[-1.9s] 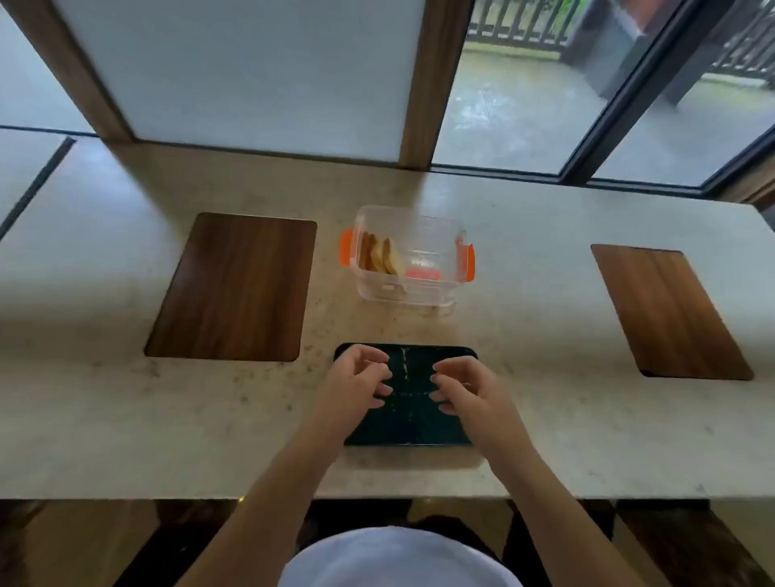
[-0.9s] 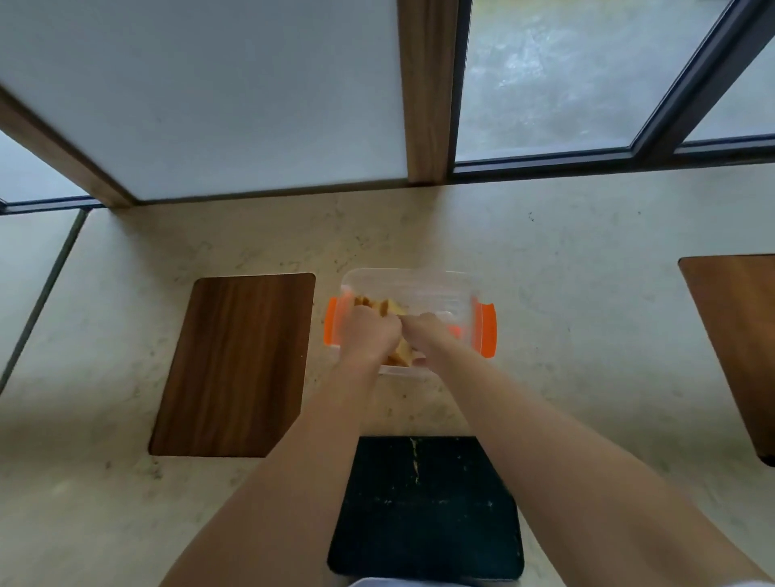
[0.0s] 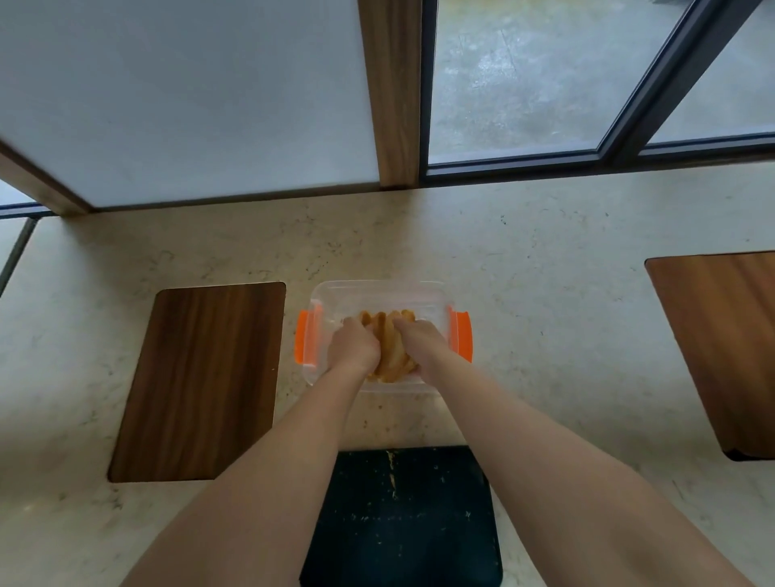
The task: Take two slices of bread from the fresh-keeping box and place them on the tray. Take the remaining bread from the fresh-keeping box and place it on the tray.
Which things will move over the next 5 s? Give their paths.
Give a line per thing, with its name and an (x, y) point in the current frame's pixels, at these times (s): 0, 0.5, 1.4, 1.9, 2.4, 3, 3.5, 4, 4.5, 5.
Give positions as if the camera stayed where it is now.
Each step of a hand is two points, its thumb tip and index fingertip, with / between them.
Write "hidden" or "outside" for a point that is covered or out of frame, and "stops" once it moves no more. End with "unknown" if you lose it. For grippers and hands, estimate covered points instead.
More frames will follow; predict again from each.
toast bread slice: (403, 339) (405, 322) (401, 526) (341, 490) (330, 488) (325, 486) (341, 502) stops
toast bread slice: (366, 321) (353, 309) (296, 564) (287, 565) (287, 559) (287, 553) (313, 529) (345, 548) (341, 555) (354, 559)
left hand: (369, 322)/(361, 329) (352, 326)/(347, 306) (290, 555)/(281, 536) (280, 554)/(276, 533) (280, 548)/(277, 534) (277, 544)/(273, 525) (303, 531)/(278, 507) (307, 571)/(301, 548) (306, 585)/outside (346, 477)/(355, 461)
right hand: (396, 313)/(394, 331) (420, 297)/(408, 312) (407, 523)/(404, 516) (338, 475)/(340, 459) (342, 520)/(343, 451) (335, 518)/(334, 453) (348, 540)/(355, 523) (373, 537)/(378, 524) (365, 550)/(372, 526) (367, 464)/(376, 461)

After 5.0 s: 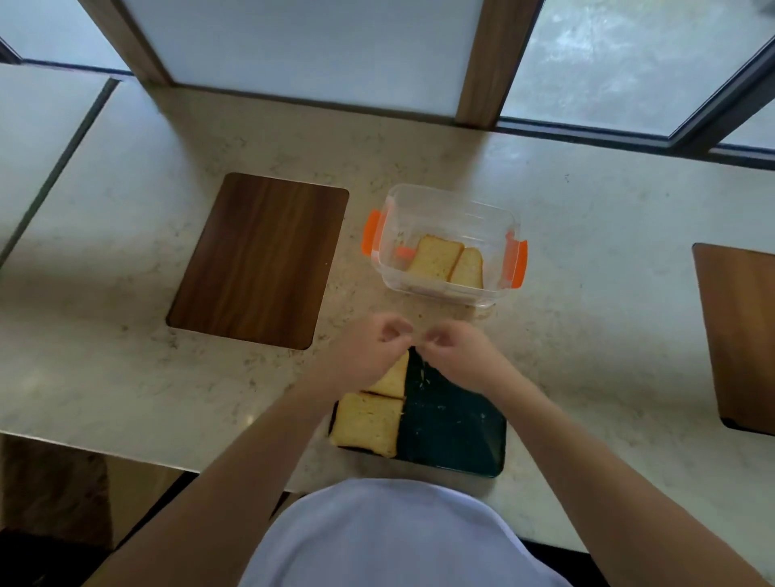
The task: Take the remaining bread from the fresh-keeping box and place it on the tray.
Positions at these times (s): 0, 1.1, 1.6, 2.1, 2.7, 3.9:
toast bread slice: (467, 269) hidden hidden (456, 267) (480, 356) (476, 388)
toast bread slice: (435, 260) (440, 248) (442, 243) (444, 238) (438, 330) (410, 390)
left hand: (406, 338)/(412, 331) (451, 278)/(412, 245) unknown
right hand: (418, 340)/(422, 344) (457, 261)/(484, 249) unknown

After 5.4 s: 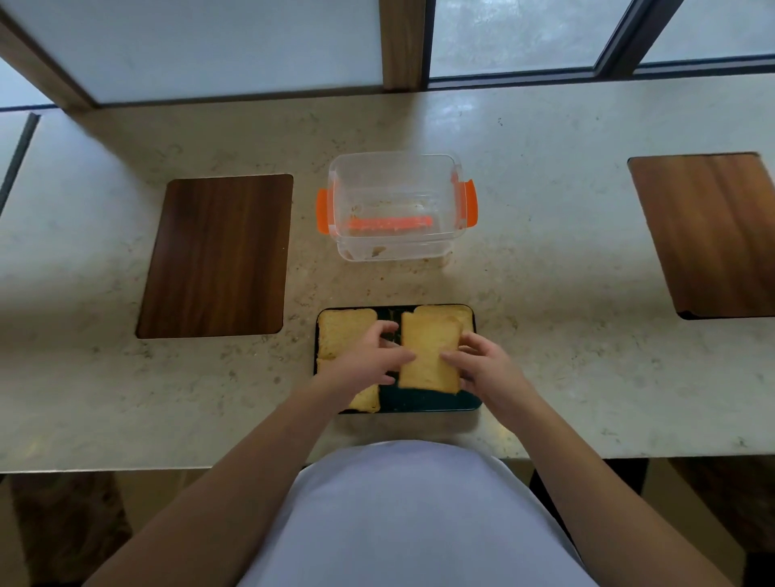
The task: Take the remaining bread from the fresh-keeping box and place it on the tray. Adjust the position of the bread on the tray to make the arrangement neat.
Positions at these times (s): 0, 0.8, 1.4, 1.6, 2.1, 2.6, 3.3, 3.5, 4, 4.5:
toast bread slice: (430, 352) (445, 385) (449, 385) (448, 386) (444, 378) stops
left hand: (416, 352)/(399, 327) (421, 374)/(406, 367) (428, 384)/(416, 393) (429, 383)/(416, 392) (332, 336)/(326, 324) (324, 340)/(320, 344) (343, 331)/(343, 330) (342, 327)/(343, 330) (342, 331)/(334, 325) (339, 366)/(333, 357)
right hand: (439, 352)/(437, 340) (469, 369)/(473, 358) (472, 385)/(481, 380) (470, 386)/(479, 383) (399, 363)/(412, 331) (369, 343)/(388, 323) (376, 338)/(392, 323) (378, 341)/(392, 329) (382, 344)/(396, 332) (379, 385)/(383, 384)

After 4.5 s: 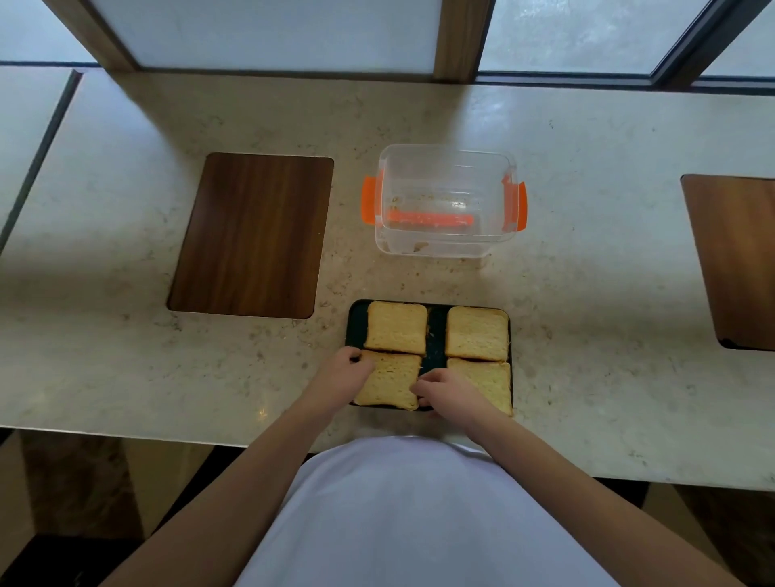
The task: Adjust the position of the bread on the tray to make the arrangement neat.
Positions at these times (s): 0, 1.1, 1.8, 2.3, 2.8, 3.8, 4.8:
left hand: (372, 358)/(363, 348) (376, 341)/(366, 353) (375, 345)/(370, 351) (372, 342)/(369, 352) (437, 347)/(436, 323) (446, 347)/(440, 347) (459, 389)/(448, 376)
right hand: (410, 383)/(412, 381) (417, 355)/(432, 332) (417, 359)/(428, 341) (408, 359)/(419, 343) (493, 353)/(507, 336) (478, 341)/(490, 334) (496, 388)/(505, 384)

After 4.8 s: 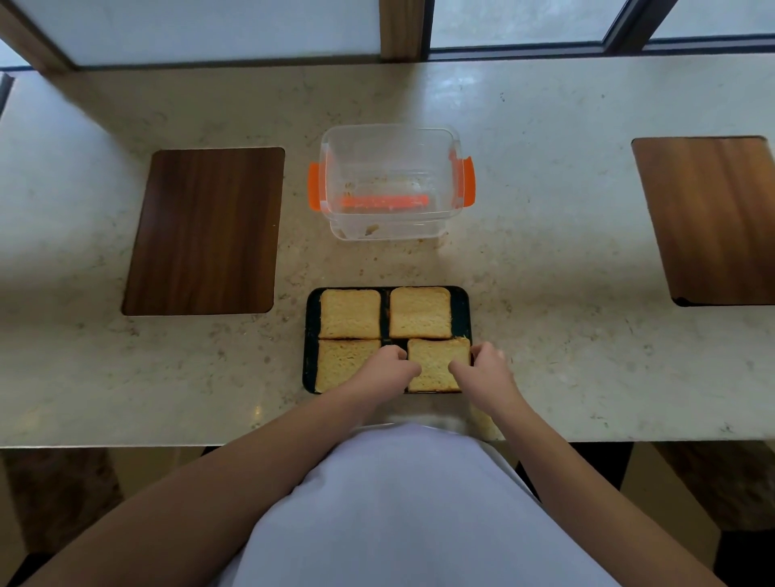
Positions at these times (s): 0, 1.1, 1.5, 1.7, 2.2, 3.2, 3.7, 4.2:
left hand: (418, 368)/(409, 357) (328, 336)/(333, 339) (325, 332)/(323, 334) (325, 331)/(317, 332) (359, 321)/(348, 302) (424, 331)/(396, 318) (380, 312)/(380, 286) (360, 357)/(358, 321)
right hand: (455, 364)/(466, 360) (361, 344)/(373, 341) (353, 339)/(374, 333) (353, 337)/(370, 335) (394, 324)/(407, 308) (446, 339)/(456, 336) (429, 332)/(445, 311) (434, 373)/(441, 351)

